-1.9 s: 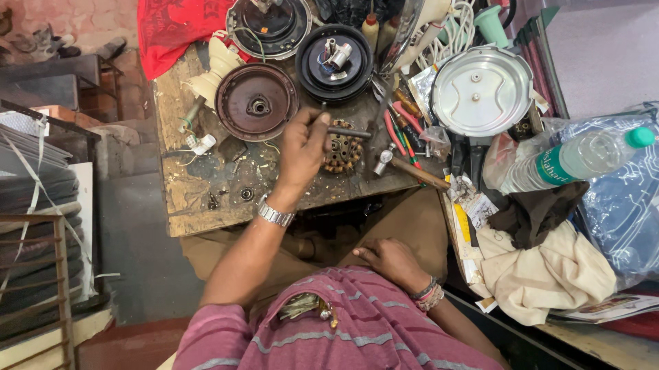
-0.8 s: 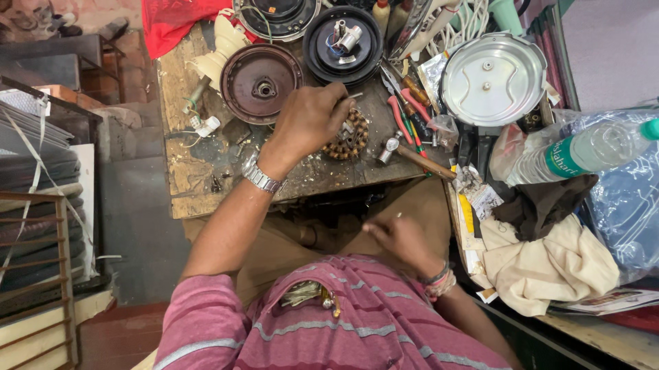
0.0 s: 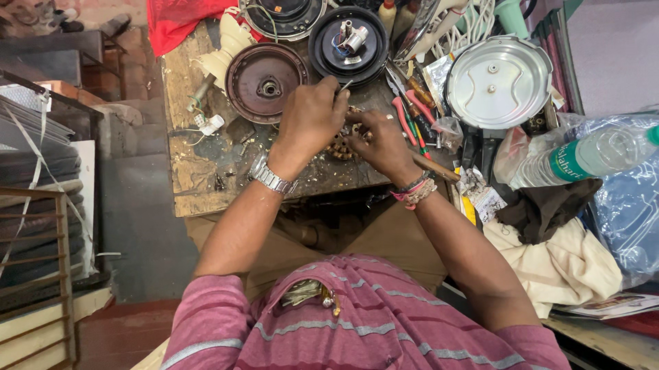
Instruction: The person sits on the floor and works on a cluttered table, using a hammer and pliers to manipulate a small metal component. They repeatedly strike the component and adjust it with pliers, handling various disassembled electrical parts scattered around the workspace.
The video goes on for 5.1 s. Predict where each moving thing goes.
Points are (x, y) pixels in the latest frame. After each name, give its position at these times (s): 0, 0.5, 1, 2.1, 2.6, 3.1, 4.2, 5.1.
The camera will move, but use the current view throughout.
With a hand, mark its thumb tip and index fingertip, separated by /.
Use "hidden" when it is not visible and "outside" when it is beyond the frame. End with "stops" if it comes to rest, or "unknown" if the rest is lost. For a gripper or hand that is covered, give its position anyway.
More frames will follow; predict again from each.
copper-wound fan stator: (345, 142) (345, 142) (345, 142) (345, 142) (344, 136) (356, 129) (352, 131) (352, 134)
left hand: (348, 91)/(334, 97) (349, 96)/(338, 92) (349, 96)/(336, 95) (342, 130)/(342, 104) (360, 147)/(325, 122) (373, 135)/(345, 112) (370, 136)/(341, 116) (364, 138)/(341, 121)
right hand: (349, 140)/(350, 118) (356, 133)/(351, 116) (359, 133)/(350, 119) (353, 121)/(347, 99) (357, 121)/(345, 109) (369, 113)/(364, 99) (367, 119)/(363, 109) (363, 119)/(343, 100)

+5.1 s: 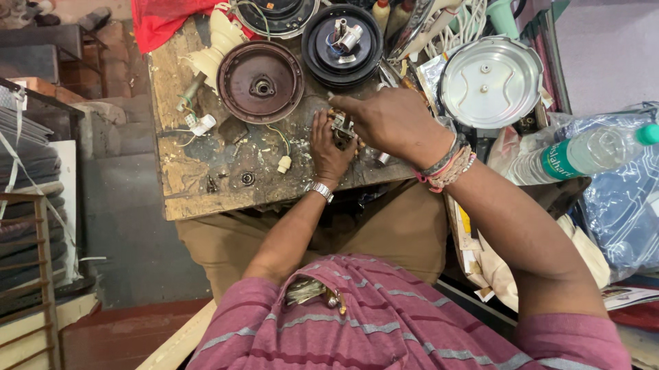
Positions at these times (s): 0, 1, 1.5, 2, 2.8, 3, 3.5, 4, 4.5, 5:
metal bearing puller with T-handle: (342, 121) (341, 122) (356, 117) (412, 94) (403, 116) stops
left hand: (355, 136)/(332, 119) (359, 140)/(331, 118) (362, 146)/(326, 112) (359, 149)/(328, 113) (347, 135)/(349, 121) (344, 129)/(347, 122) (344, 126)/(349, 124) (337, 124)/(348, 121) (347, 119)/(349, 122) (349, 127)/(349, 119)
right hand: (358, 119)/(337, 99) (347, 118)/(334, 103) (367, 113)/(374, 103) (429, 75)/(439, 69) (436, 140)/(436, 137) stops

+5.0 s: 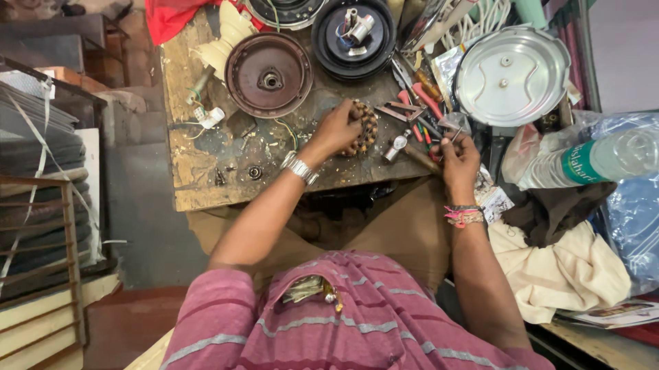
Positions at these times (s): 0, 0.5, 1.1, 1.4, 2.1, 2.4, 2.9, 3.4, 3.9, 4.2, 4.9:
metal bearing puller with T-handle: (414, 113) (414, 111) (443, 73) (410, 85) (383, 72) (379, 66) (371, 85) (371, 87) (372, 92) (373, 94) (363, 86)
copper-wound fan stator: (356, 127) (352, 126) (373, 124) (367, 123) (363, 119) (362, 117) (364, 119) stops
left hand: (354, 129)/(354, 120) (354, 125)/(350, 116) (375, 106)/(371, 97) (370, 113)/(369, 96) (370, 125)/(356, 76) (367, 121)/(344, 67) (371, 128)/(357, 78) (371, 122)/(360, 86) (371, 125)/(363, 88) (373, 130)/(366, 89) (375, 125)/(358, 84)
right hand: (444, 141)/(445, 137) (441, 121)/(443, 118) (467, 61)/(470, 56) (442, 67)/(439, 59) (406, 52)/(405, 47) (404, 40)/(400, 37) (385, 56)/(385, 48) (385, 51)/(386, 41) (388, 52)/(385, 41) (391, 55)/(385, 46) (378, 65)/(372, 56)

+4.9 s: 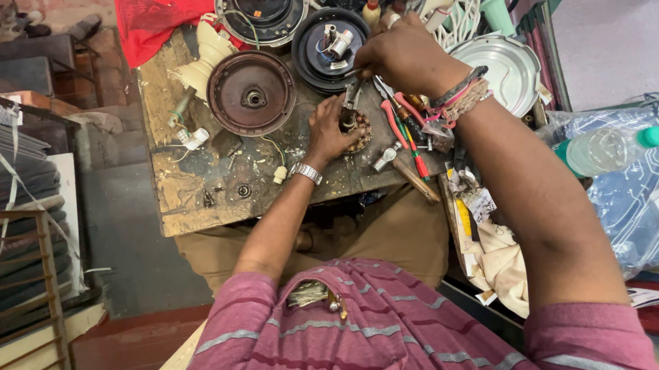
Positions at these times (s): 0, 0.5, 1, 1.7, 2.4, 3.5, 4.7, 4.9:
left hand: (363, 133)/(344, 94) (362, 131)/(344, 100) (366, 128)/(342, 99) (364, 127)/(341, 104) stops
right hand: (366, 76)/(360, 68) (371, 71)/(365, 63) (368, 72)/(364, 65) (374, 71)/(366, 63) (371, 69)/(370, 59) (378, 65)/(371, 60) (370, 42)/(373, 36) (375, 67)/(356, 61)

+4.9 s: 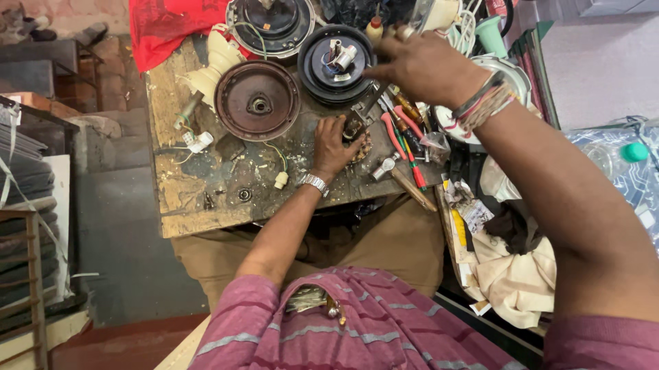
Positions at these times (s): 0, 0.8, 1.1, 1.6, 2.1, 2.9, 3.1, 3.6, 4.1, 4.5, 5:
metal bearing puller with T-handle: (362, 113) (363, 115) (363, 118) (364, 118) (363, 117) (353, 115) (349, 114) (343, 112) (341, 114) (353, 110) (370, 116)
right hand: (382, 78)/(364, 73) (376, 98)/(383, 92) (370, 89)/(381, 90) (385, 93)/(402, 86) (379, 89)/(392, 91) (359, 100)/(359, 92) (356, 96)/(353, 91) (338, 88)/(340, 82) (339, 94)/(339, 89) (359, 84)/(355, 76) (396, 86)/(392, 83)

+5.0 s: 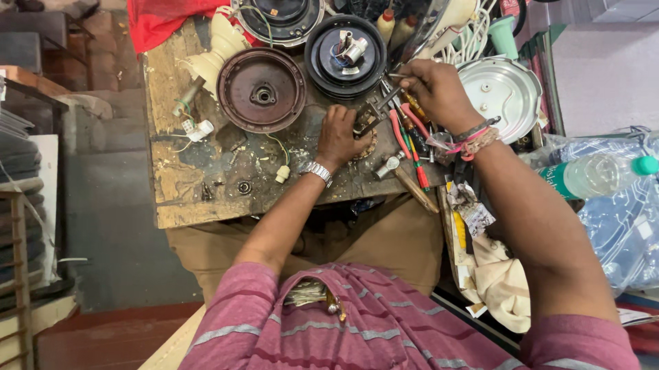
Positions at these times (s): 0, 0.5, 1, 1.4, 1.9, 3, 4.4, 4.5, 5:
right hand: (403, 81)/(399, 78) (405, 76)/(410, 64) (400, 82)/(402, 82) (385, 82)/(387, 79) (382, 80)/(375, 72) (403, 78)/(390, 71) (379, 79)/(403, 83) (393, 74)/(403, 79) (401, 97)/(389, 85)

